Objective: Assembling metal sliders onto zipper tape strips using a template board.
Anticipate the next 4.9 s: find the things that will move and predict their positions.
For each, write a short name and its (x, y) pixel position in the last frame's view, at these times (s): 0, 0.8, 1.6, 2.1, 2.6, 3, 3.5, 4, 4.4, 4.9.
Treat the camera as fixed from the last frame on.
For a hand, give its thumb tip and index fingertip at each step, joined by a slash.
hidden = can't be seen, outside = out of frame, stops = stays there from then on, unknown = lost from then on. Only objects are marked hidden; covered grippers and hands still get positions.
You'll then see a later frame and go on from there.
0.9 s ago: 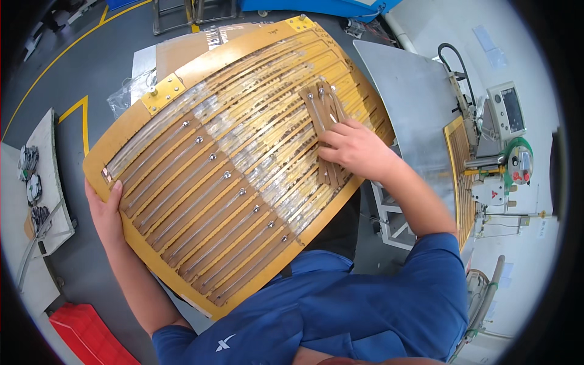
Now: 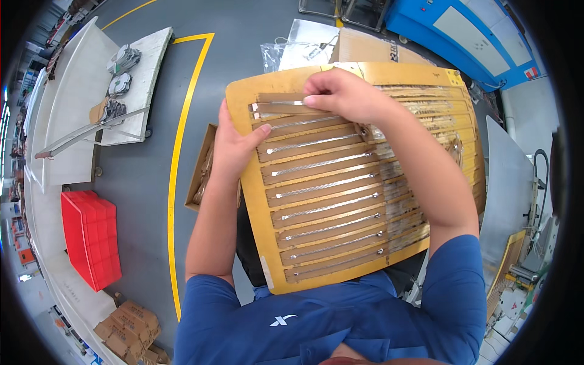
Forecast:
brown zipper strip with metal slider: (294, 103) (295, 105) (307, 103) (303, 96) (304, 103) stops
left hand: (267, 127)/(240, 93) (261, 105)/(231, 84) (259, 103)/(228, 83) (260, 103)/(225, 85) (253, 106)/(223, 83) stops
right hand: (306, 101)/(308, 102) (310, 101)/(332, 103) (350, 100)/(357, 94) (345, 88)/(352, 81) (343, 95)/(351, 83) (343, 93)/(352, 82) (346, 94)/(355, 85) (345, 95)/(351, 85) (345, 95)/(352, 84) (276, 133)/(262, 118)

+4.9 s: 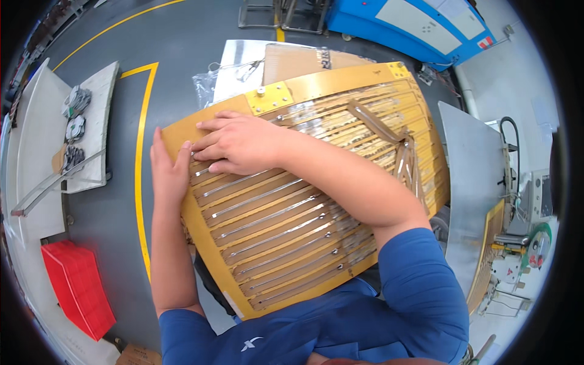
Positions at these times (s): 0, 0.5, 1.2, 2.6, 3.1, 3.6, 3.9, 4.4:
brown zipper strip with metal slider: (235, 135) (239, 131) (238, 130) (225, 124) stops
left hand: (187, 145)/(157, 127) (190, 144)/(160, 127) (190, 142)/(164, 124) (286, 195)/(306, 171) (296, 253)/(318, 236) (312, 282)/(334, 262) (319, 283)/(338, 262) (290, 198)/(297, 168)
right hand: (213, 171)/(199, 157) (296, 134)/(285, 123) (217, 162)/(206, 151) (397, 245)/(401, 238) (391, 247)/(395, 240) (388, 248)/(392, 239) (386, 249)/(391, 240) (387, 253)/(391, 243)

